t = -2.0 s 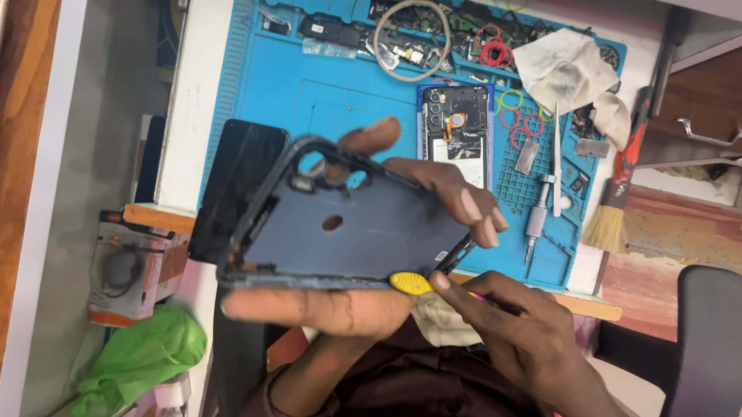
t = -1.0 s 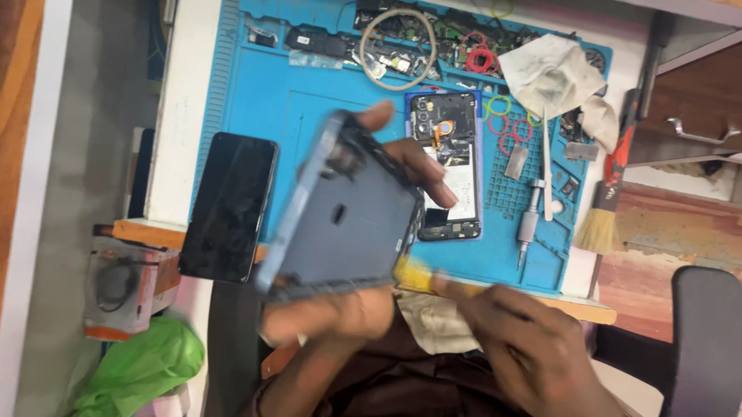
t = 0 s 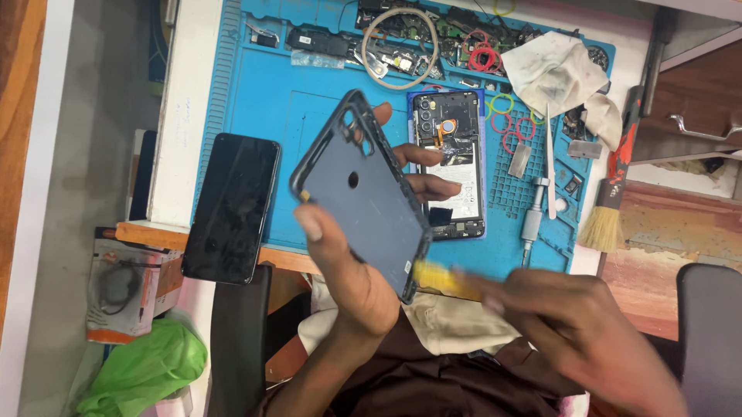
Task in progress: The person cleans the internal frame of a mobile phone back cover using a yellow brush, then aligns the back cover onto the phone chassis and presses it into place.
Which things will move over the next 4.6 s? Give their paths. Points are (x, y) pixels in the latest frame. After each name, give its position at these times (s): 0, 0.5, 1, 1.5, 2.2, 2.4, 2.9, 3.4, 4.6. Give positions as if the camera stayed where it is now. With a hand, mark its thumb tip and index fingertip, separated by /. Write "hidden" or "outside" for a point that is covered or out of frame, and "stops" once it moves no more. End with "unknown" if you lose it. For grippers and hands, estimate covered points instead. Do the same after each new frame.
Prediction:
blue-grey phone back cover: (368, 197) (375, 212) (390, 248) (391, 274) (349, 234) (364, 215) (394, 214) (442, 286) (576, 341)
yellow and pink toothbrush: (481, 292) (491, 253) (501, 266) (515, 255) (488, 295) (482, 295) (478, 292) (474, 328) (664, 276)
left hand: (301, 221)/(386, 119) (322, 311)/(392, 134) (330, 387)/(416, 143) (344, 385)/(423, 164) (204, 324)/(377, 133) (237, 277)/(305, 143) (292, 279)/(370, 177) (390, 326)/(483, 224) (528, 400)/(568, 317)
right hand: (506, 319)/(468, 269) (507, 285)/(488, 241) (517, 286)/(497, 243) (516, 278)/(505, 237) (501, 329)/(472, 277) (487, 316)/(466, 269) (483, 311)/(467, 272) (478, 330)/(466, 305) (609, 284)/(611, 275)

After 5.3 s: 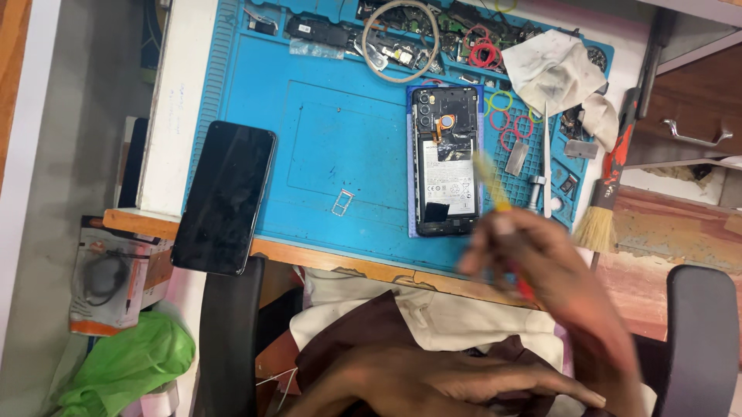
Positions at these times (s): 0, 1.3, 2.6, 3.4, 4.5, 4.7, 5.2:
blue-grey phone back cover: hidden (490, 382) (369, 218) (388, 227) (452, 203) (468, 228) (455, 215)
yellow and pink toothbrush: (507, 226) (480, 184) (468, 255) (466, 289) (473, 324) (452, 345) (463, 320)
open phone chassis with battery: (446, 160) (438, 158) (430, 164) stops
left hand: (495, 415)/(560, 397) (480, 387)/(538, 337) (359, 194)/(373, 121) (377, 209)/(402, 130) (424, 226)/(467, 143) (446, 251)/(480, 160) (453, 234)/(451, 141)
right hand: (495, 221)/(476, 244) (491, 157)/(464, 174) (485, 250)/(445, 261) (472, 285)/(455, 319) (472, 319)/(467, 332) (460, 345)/(454, 351) (474, 328)/(471, 341)

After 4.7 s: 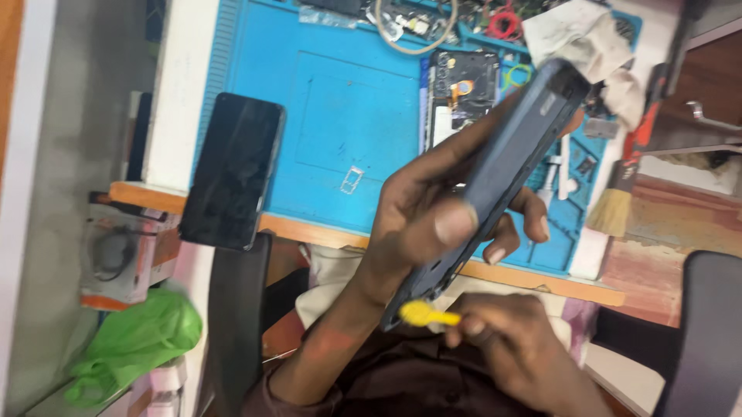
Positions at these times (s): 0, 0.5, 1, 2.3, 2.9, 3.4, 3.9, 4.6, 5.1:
blue-grey phone back cover: (493, 191) (479, 177) (459, 191) (434, 219) (416, 185) (410, 180) (407, 168) (414, 204) (394, 273)
yellow and pink toothbrush: (464, 321) (475, 297) (567, 236) (519, 279) (492, 301) (493, 295) (475, 277) (470, 308) (480, 300)
left hand: (469, 214)/(507, 119) (477, 196)/(476, 98) (437, 157)/(496, 115) (434, 199)/(466, 149) (373, 143)/(462, 104) (367, 148)/(392, 84) (349, 160)/(382, 71) (339, 286)/(471, 164) (344, 337)/(405, 201)
right hand: (472, 321)/(466, 327) (486, 305)/(482, 318) (571, 240)/(529, 254) (533, 287)/(520, 311) (500, 306)/(507, 324) (505, 301)/(506, 308) (481, 296)/(476, 318) (465, 308)/(473, 333) (481, 307)/(487, 323)

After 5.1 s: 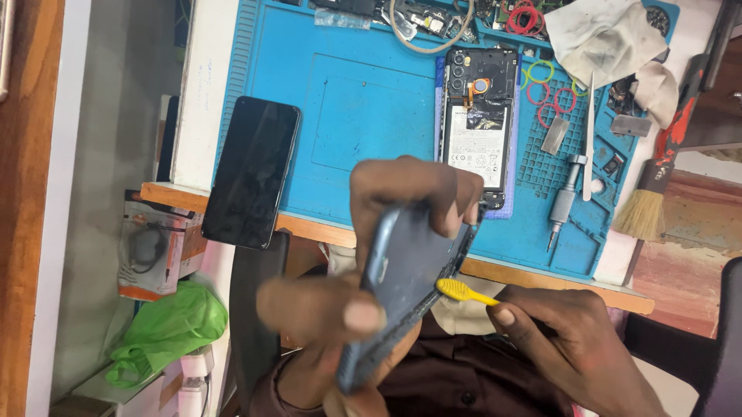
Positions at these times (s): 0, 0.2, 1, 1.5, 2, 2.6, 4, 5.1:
blue-grey phone back cover: (406, 278) (430, 299) (467, 313) (483, 304) (516, 269) (498, 288) (442, 259) (529, 311)
yellow and pink toothbrush: (501, 305) (503, 322) (528, 325) (563, 280) (560, 290) (561, 272) (554, 308) (573, 260)
left hand: (355, 340)/(419, 207) (435, 364)/(442, 256) (493, 361)/(499, 307) (489, 337)/(496, 332) (526, 367)/(521, 391) (411, 267)/(415, 286) (304, 296)/(361, 239) (510, 255)/(584, 191)
right hand: (501, 312)/(508, 328) (503, 325)/(511, 347) (525, 324)/(529, 319) (564, 282)/(559, 291) (557, 296)/(557, 306) (558, 286)/(559, 285) (543, 304)/(559, 297) (573, 259)/(581, 268)

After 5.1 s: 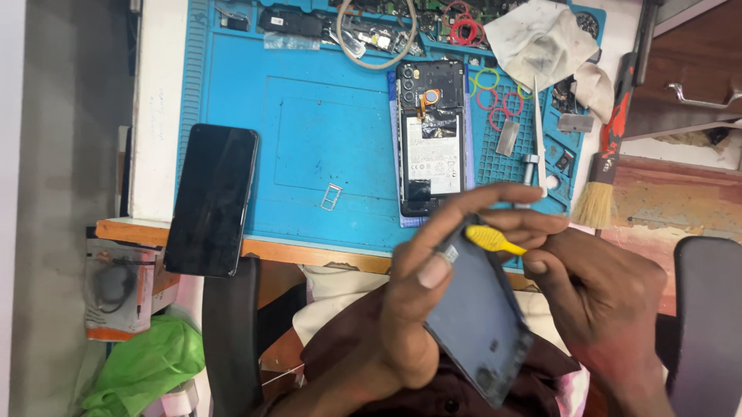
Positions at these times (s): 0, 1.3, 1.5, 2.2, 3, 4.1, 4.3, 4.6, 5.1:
blue-grey phone back cover: (473, 310) (423, 266) (458, 276) (436, 286) (401, 271) (371, 236) (373, 237) (382, 238) (385, 258)
yellow and pink toothbrush: (527, 253) (538, 276) (525, 248) (491, 323) (531, 254) (594, 240) (596, 230) (558, 227) (549, 271)
left hand: (440, 259)/(519, 188) (381, 213)/(463, 169) (440, 237)/(488, 187) (432, 304)/(469, 256) (336, 331)/(370, 298) (219, 242)/(264, 242) (220, 239)/(265, 239) (247, 231)/(293, 229) (266, 232)/(325, 203)
right hand: (526, 252)/(536, 260) (538, 277)/(549, 271) (524, 261)/(531, 262) (489, 313)/(504, 317) (525, 263)/(535, 264) (601, 238)/(568, 262) (593, 235)/(583, 216) (558, 242)/(554, 210) (526, 281)/(517, 267)

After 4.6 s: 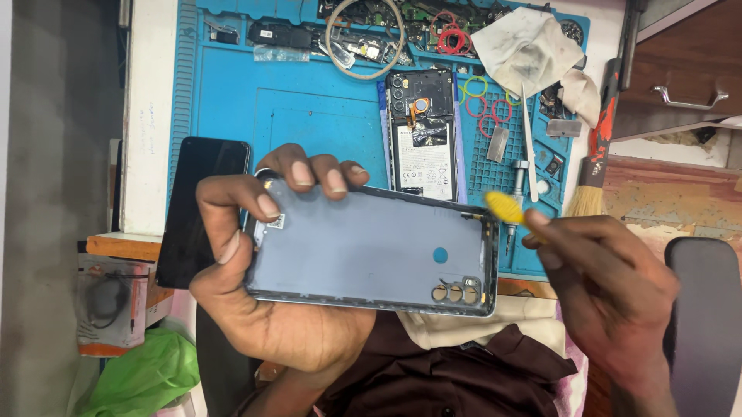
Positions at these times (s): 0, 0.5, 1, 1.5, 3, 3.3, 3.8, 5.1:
blue-grey phone back cover: (371, 246) (374, 266) (245, 211) (257, 191) (539, 210) (456, 148) (433, 138) (414, 152)
yellow and pink toothbrush: (539, 232) (533, 274) (521, 196) (473, 186) stops
left hand: (235, 243)/(282, 240) (254, 244)/(312, 213) (88, 208)/(138, 176) (79, 212)/(142, 169) (375, 209)/(419, 194) (403, 202)/(400, 197) (404, 197)/(391, 188) (397, 141)/(376, 96)
right hand: (545, 244)/(539, 212) (515, 282)/(506, 269) (530, 207)/(556, 145) (481, 185)/(485, 153) (484, 212)/(494, 192) (474, 179)/(481, 139) (457, 158)/(461, 129) (436, 159)/(449, 120)

